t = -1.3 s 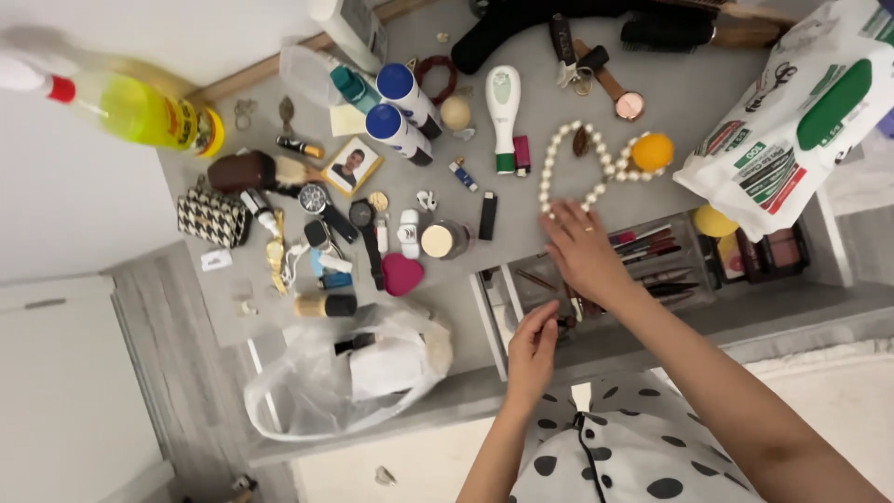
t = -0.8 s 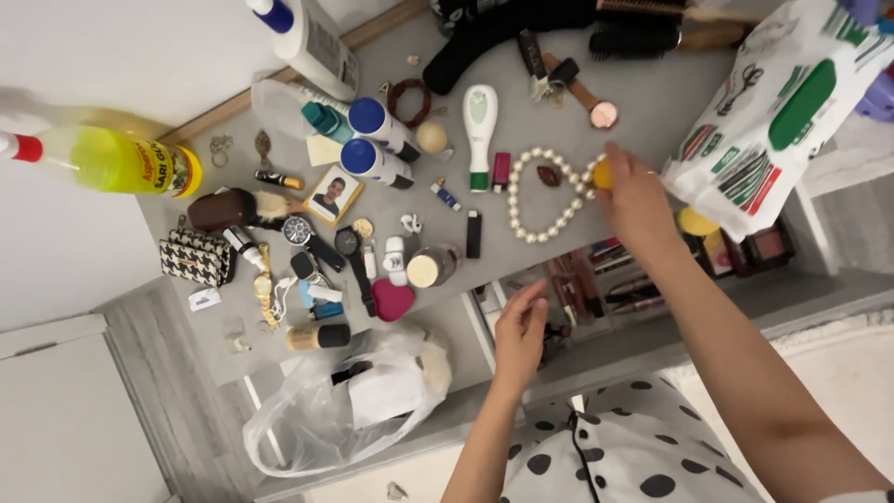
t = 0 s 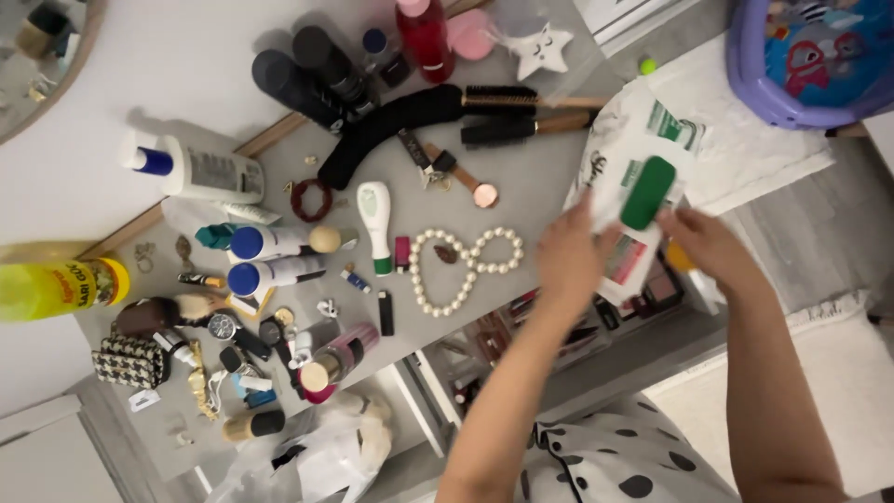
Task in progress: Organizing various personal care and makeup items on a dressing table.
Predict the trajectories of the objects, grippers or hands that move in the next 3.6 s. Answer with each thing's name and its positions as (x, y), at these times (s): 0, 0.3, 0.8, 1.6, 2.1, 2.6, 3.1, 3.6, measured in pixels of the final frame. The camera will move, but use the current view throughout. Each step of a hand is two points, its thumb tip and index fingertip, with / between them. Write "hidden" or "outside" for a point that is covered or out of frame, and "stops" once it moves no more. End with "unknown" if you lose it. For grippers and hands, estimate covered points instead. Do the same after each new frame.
orange makeup sponge: (679, 256) (686, 263) (699, 275) outside hidden hidden hidden hidden
white wet wipes pack with green lid: (631, 189) (693, 195) (670, 190) (659, 145) stops
red bottle with pink cap: (423, 35) (423, 35) (423, 35) (435, 32) (533, 104) (526, 83) (505, 54) (505, 54)
white star ornament in clear wrapping: (539, 50) (539, 50) (539, 50) outside (574, 16) (572, 21) stops
small glass bottle with blue cap: (383, 56) (383, 56) (383, 56) (383, 56) (383, 56) (423, 58) (465, 33) (457, 43)
black spray can: (332, 67) (332, 67) (332, 67) (332, 67) (332, 67) (332, 67) (366, 29) (397, 61)
left hand: (616, 226)/(588, 193) (700, 289)/(709, 233) (632, 261)/(653, 210) (486, 8)/outside (562, 71)/(521, 29) (548, 62)/(500, 32) (419, 36)/outside (420, 56)/(419, 40)
right hand: (667, 212)/(675, 213) (695, 246)/(674, 236) (696, 246)/(687, 226) outside (594, 2)/outside (435, 37)/(411, 11) (467, 18)/outside (455, 30)/(431, 6)

